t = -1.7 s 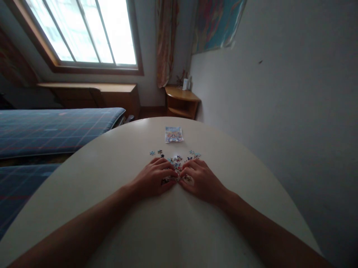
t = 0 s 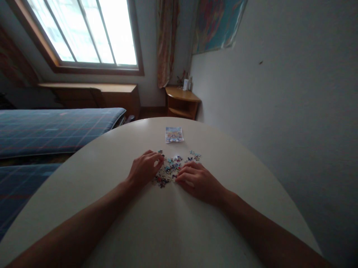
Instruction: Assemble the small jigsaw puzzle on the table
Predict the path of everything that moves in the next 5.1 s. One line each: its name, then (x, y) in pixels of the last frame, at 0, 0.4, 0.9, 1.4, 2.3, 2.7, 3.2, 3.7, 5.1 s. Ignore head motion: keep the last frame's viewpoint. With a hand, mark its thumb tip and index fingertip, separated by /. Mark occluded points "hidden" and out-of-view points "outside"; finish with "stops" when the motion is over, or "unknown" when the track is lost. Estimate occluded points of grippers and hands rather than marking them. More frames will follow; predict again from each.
left hand: (161, 160)/(164, 162) (164, 160)/(166, 160) (174, 172)/(176, 170) (162, 159)/(163, 160) (150, 160)/(151, 161) (165, 176)/(164, 171) (165, 178)/(166, 177) (168, 173)/(166, 177) (162, 159)/(163, 160)
right hand: (179, 181)/(176, 183) (179, 179)/(176, 178) (180, 175)/(180, 173) (179, 177)/(176, 174) (176, 182)/(175, 182) (177, 178)/(176, 179) (175, 188)/(176, 187) (180, 180)/(178, 177) (193, 156)/(191, 156)

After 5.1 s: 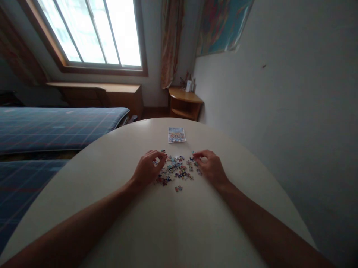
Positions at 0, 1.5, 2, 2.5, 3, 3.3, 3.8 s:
left hand: (165, 158)/(167, 159) (167, 159)/(168, 156) (165, 157)/(168, 157) (159, 163)/(162, 164) (162, 164)/(164, 166) stops
right hand: (195, 156)/(193, 156) (189, 162)/(186, 156) (176, 188)/(176, 185) (177, 190)/(177, 188) (178, 194)/(171, 184) (178, 193)/(171, 183) (179, 185)/(172, 173)

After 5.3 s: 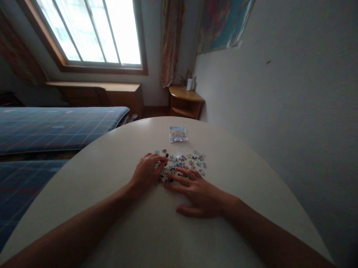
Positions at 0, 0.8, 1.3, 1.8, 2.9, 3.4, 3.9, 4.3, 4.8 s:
left hand: (165, 161)/(168, 160) (167, 163)/(167, 163) (168, 162)/(170, 162) (174, 169)/(179, 167) (155, 154)/(157, 151) (153, 154)/(156, 151) (154, 155)/(156, 155) (154, 156)/(156, 154) (175, 174)/(178, 171)
right hand: (178, 211)/(165, 186) (178, 208)/(169, 189) (179, 188)/(173, 179) (181, 183)/(176, 173) (180, 185)/(174, 175) (179, 196)/(170, 184) (179, 194)/(171, 186) (180, 184)/(179, 185) (184, 174)/(180, 173)

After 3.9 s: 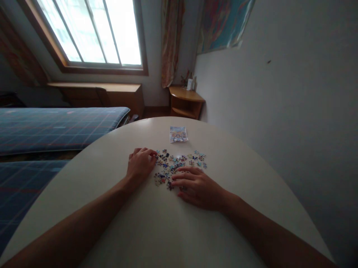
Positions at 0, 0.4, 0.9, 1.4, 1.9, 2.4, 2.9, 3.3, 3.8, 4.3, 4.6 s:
left hand: (154, 156)/(157, 155) (154, 156)/(156, 154) (175, 174)/(179, 171) (178, 177)/(179, 175) (177, 178)/(180, 176) (175, 171)/(175, 168) (169, 171)/(171, 168) (169, 170)/(171, 168) (168, 168)/(169, 167) (163, 163)/(164, 164) (165, 168)/(165, 168)
right hand: (179, 194)/(171, 186) (180, 184)/(179, 185) (184, 174)/(181, 173) (183, 174)/(182, 171) (183, 174)/(181, 171) (187, 170)/(185, 165) (199, 169)/(202, 171) (195, 172)/(198, 173) (199, 170)/(196, 170) (179, 192)/(172, 179) (180, 190)/(173, 180)

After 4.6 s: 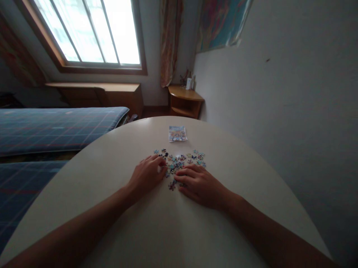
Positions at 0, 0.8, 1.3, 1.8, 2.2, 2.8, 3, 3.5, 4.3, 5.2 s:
left hand: (165, 167)/(164, 167) (160, 158)/(160, 160) (157, 165)/(158, 170) (153, 168)/(157, 173) (156, 178)/(156, 176) (158, 176)/(154, 175) (157, 177)/(155, 174) (156, 173)/(159, 174) (164, 181)/(167, 186) (171, 188)/(173, 188)
right hand: (179, 189)/(173, 179) (180, 189)/(173, 179) (179, 188)/(172, 179) (180, 189)/(172, 179) (180, 189)/(173, 179) (180, 189)/(172, 178) (180, 188)/(172, 177) (180, 188)/(173, 176) (180, 188)/(178, 185) (182, 181)/(181, 180)

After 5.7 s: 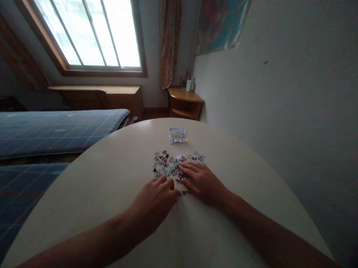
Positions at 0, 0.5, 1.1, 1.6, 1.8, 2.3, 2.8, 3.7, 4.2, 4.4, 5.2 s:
light blue puzzle piece: hidden hidden hidden hidden (189, 170) (208, 158) (206, 158) (207, 160) stops
left hand: (173, 198)/(176, 198) (178, 183)/(178, 170) (176, 175)/(177, 166) (175, 176)/(176, 164) (174, 176)/(177, 167) (175, 177)/(177, 170) (174, 176)/(178, 166) (177, 184)/(182, 164) (176, 183)/(184, 170) (176, 180)/(182, 170) (177, 182)/(181, 168)
right hand: (182, 180)/(178, 167) (187, 172)/(184, 166) (188, 172)/(186, 168) (188, 172)/(186, 170) (190, 170)/(189, 169) (211, 159)/(207, 158) (207, 157)/(204, 157) (187, 174)/(186, 160) (182, 189)/(177, 165) (182, 189)/(177, 166) (183, 188)/(179, 174)

